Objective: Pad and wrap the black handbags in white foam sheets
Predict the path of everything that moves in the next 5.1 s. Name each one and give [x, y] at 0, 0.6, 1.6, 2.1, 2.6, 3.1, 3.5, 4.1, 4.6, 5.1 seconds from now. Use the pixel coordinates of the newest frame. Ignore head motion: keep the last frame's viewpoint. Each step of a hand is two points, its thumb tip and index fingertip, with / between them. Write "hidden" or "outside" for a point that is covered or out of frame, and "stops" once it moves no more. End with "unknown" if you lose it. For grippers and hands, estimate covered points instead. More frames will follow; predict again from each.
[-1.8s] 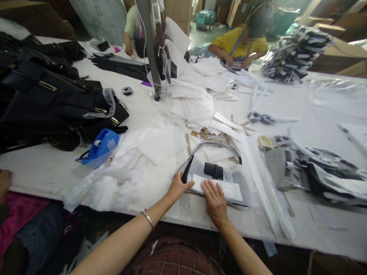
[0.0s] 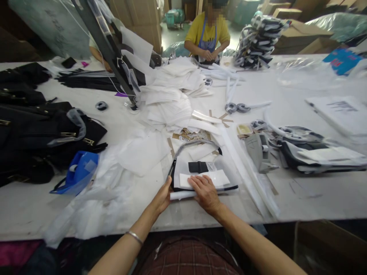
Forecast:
black handbag in white foam wrap: [202, 173] [197, 172] [204, 169] [204, 169] [195, 165] [184, 162] [183, 157] [179, 154] [169, 152] [169, 151]
left hand: [172, 176]/[179, 179] [184, 184]/[179, 176] [187, 183]/[195, 173] [181, 176]/[190, 171] [170, 179]/[170, 169] [165, 179]/[160, 170] [164, 179]/[158, 171] [163, 178]/[156, 171] stops
right hand: [195, 190]/[188, 179] [190, 189]/[188, 175] [195, 182]/[192, 173] [197, 183]/[196, 170] [243, 166]/[245, 171] [229, 165]/[228, 161] [225, 162]/[225, 165] [185, 164]/[185, 161] [181, 189]/[176, 177] [191, 160]/[193, 152]

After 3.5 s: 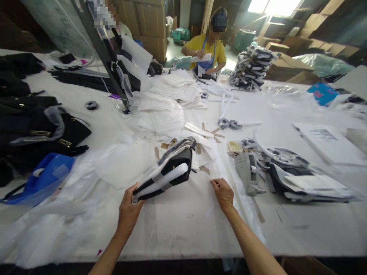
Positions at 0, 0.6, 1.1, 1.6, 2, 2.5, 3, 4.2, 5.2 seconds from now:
black handbag in white foam wrap: [167, 171] [164, 167] [154, 163] [154, 163] [180, 175] [182, 195] [181, 194] [187, 193] [188, 193]
clear plastic band: [150, 229] [150, 229] [150, 229] [150, 229] [158, 207] [166, 183] [174, 163] [174, 189] [176, 188]
left hand: [142, 195]/[138, 184] [142, 194]/[136, 185] [141, 192]/[133, 184] [140, 193]/[133, 185] [149, 198]/[152, 186] [163, 215]/[171, 206] [165, 214]/[171, 206] [168, 213]/[174, 206] [176, 214]/[174, 213]
right hand: [212, 180]/[212, 183] [170, 178]/[170, 175] [161, 207]/[157, 193] [177, 175]/[180, 166] [174, 219]/[170, 202] [179, 176]/[179, 175] [174, 157]/[174, 158] [177, 212]/[170, 207] [172, 237]/[172, 242]

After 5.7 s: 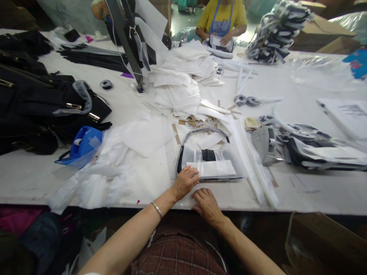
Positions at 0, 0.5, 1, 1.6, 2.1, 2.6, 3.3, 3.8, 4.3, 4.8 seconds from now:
piece of clear tape: hidden hidden hidden hidden hidden hidden [288, 146] [287, 158] [274, 173] [195, 166]
left hand: [199, 181]/[200, 179] [198, 175]/[197, 176] [195, 181]/[198, 177] [195, 171]/[196, 172] [193, 165]/[194, 166] [196, 180]/[200, 170] [191, 178]/[199, 170] [194, 178]/[200, 169] [197, 183]/[199, 170] [198, 185]/[200, 170]
right hand: [192, 205]/[192, 198] [198, 192]/[195, 196] [199, 174]/[198, 177] [197, 165]/[199, 168] [197, 164]/[199, 166] [196, 164]/[197, 165] [297, 149]/[292, 152] [289, 153]/[287, 158] [274, 169]/[278, 174] [197, 166]/[197, 165]

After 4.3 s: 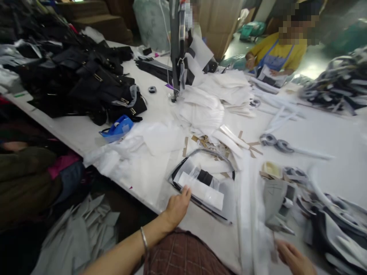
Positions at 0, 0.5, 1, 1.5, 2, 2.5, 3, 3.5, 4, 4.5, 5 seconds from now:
black handbag in white foam wrap: [203, 186] [204, 189] [206, 188] [204, 187] [195, 192] [196, 196] stops
brown hang tag with string: hidden hidden hidden hidden hidden hidden [212, 148] [205, 142] [193, 149] [201, 160] [190, 171]
clear plastic band: [194, 176] [193, 177] [192, 178] [191, 179] [189, 180] [186, 182] stops
piece of clear tape: [274, 240] [188, 183] [191, 173] [191, 180] hidden hidden hidden hidden hidden hidden hidden
left hand: [182, 200]/[190, 189] [183, 202]/[190, 190] [185, 200]/[191, 189] [183, 195]/[188, 193] [175, 198]/[181, 196] [179, 155]/[184, 148] [178, 148]/[181, 141] [194, 147]/[196, 139] [190, 153]/[192, 156] [181, 156]/[185, 157] [182, 162]/[188, 161]
right hand: [275, 235]/[280, 244] [189, 184]/[190, 183] [191, 176]/[194, 169] [194, 173]/[197, 165] [188, 186]/[192, 178] [194, 167]/[196, 168] [214, 143]/[214, 149] [209, 138]/[209, 144] [197, 145]/[196, 149] [197, 157]/[201, 162] [185, 165]/[185, 167]

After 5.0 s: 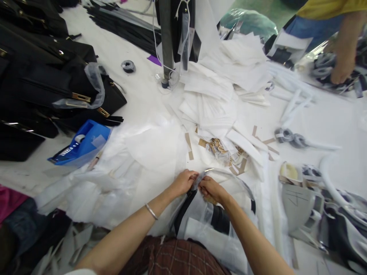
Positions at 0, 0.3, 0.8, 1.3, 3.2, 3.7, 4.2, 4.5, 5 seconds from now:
coiled strap in clear plastic: [284, 135] [284, 135] [284, 135] [284, 135] [269, 131] [261, 152] [250, 180] [209, 176] [207, 179]
brown hang tag with string: [206, 194] [203, 192] [201, 193] [198, 186] hidden [182, 183] stops
left hand: [193, 180]/[200, 176] [192, 178]/[192, 182] [191, 175]/[190, 179] [188, 171]/[190, 171] [178, 170]/[183, 164] [185, 176]/[186, 168] [183, 171]/[188, 166] [191, 171]/[196, 165] [203, 171]/[210, 167]
right hand: [198, 185]/[198, 188] [197, 182]/[196, 185] [196, 187]/[197, 183] [193, 176]/[196, 183] [270, 131]/[271, 131] unknown

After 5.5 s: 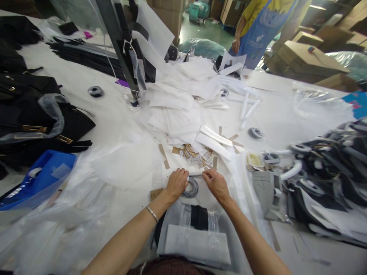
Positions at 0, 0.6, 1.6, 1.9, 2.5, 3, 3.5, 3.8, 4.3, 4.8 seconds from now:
coiled strap in clear plastic: [190, 187] [185, 194] [187, 192] [187, 191] [185, 192] [188, 190] [188, 190] [190, 191] [189, 197] [185, 196]
small brown cardboard strip: [215, 163] [215, 163] [217, 162] [219, 170] [236, 210] [222, 213] [189, 202] [189, 201] [186, 183] [183, 174]
left hand: [187, 182]/[188, 177] [181, 185]/[185, 183] [180, 184]/[185, 183] [181, 183]/[185, 182] [181, 185]/[185, 181] [181, 185]/[185, 179] [183, 185]/[186, 180] [184, 187]/[188, 182] [185, 179]/[184, 181] [191, 175]/[186, 183]
right hand: [205, 175]/[203, 175] [233, 178]/[234, 178] [217, 167]/[220, 166] [222, 170]/[223, 170] [239, 218]/[240, 216] [219, 213]/[222, 213] [193, 207]/[192, 211] [191, 194]/[188, 197] [192, 189]/[189, 193] [190, 190]/[183, 188]

